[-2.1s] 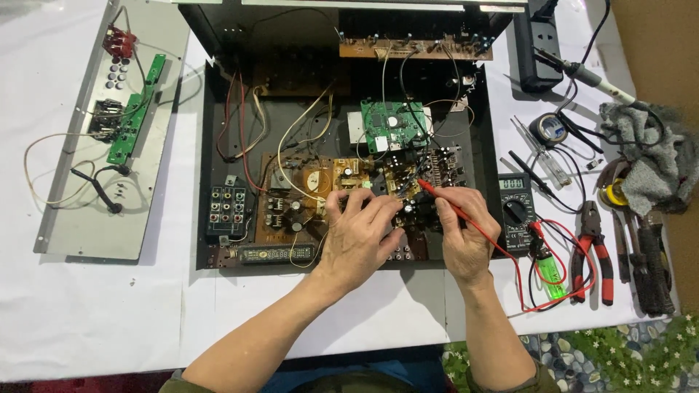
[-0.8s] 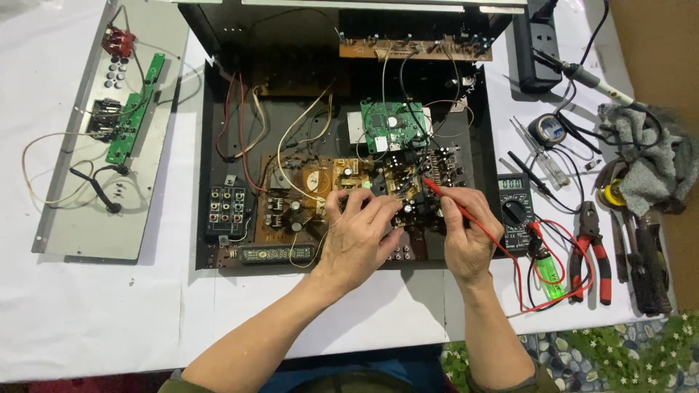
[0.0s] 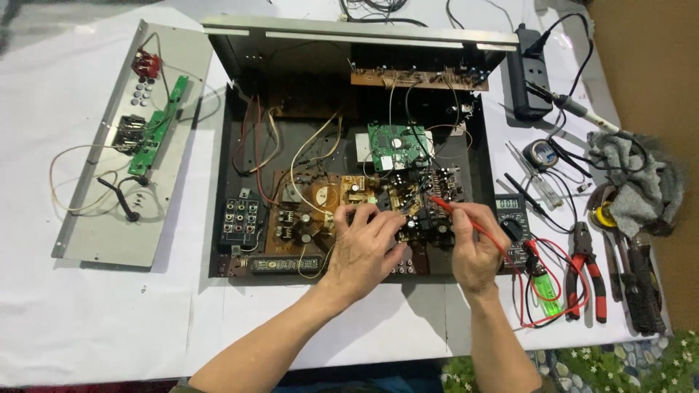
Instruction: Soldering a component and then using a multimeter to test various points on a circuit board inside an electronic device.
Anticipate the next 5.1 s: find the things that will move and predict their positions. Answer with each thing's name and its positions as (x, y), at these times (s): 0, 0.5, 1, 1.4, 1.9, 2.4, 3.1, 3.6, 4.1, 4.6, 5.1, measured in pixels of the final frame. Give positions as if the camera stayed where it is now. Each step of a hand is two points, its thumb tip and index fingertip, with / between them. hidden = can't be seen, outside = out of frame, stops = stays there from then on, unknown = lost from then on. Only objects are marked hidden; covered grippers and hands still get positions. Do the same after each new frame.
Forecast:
red multimeter test probe: (452, 212) (454, 195) (448, 197) (446, 198) (446, 198) (446, 197) (447, 198) (447, 194) (447, 194) (451, 199) (450, 199)
right hand: (458, 206)/(450, 206) (465, 183)/(449, 194) (458, 184)/(442, 193) (455, 186)/(442, 195) (456, 186)/(442, 195) (457, 186)/(443, 195) (456, 185)/(443, 194) (454, 183)/(440, 189) (456, 183)/(442, 191) (463, 186)/(447, 194) (461, 185)/(445, 196)

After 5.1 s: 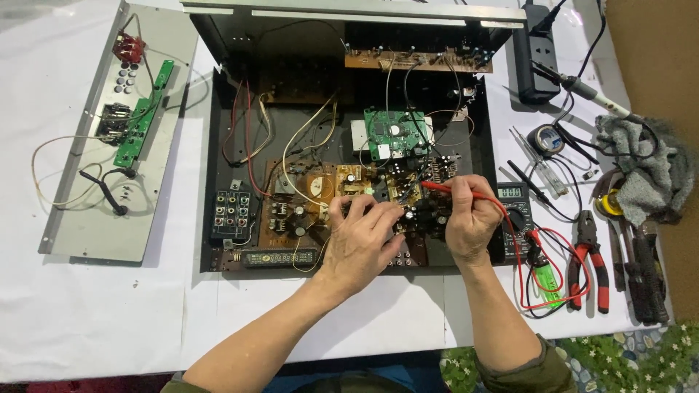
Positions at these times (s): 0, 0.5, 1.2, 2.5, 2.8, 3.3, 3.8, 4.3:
red multimeter test probe: (450, 190) (448, 189) (447, 189) (446, 192) (445, 193) (443, 194) (439, 195) (433, 198)
right hand: (461, 175)/(445, 187) (457, 176)/(443, 187) (455, 177)/(442, 189) (457, 178)/(441, 188) (457, 179)/(442, 190) (452, 179)/(437, 192) (444, 185)/(431, 193) (432, 189)/(425, 199)

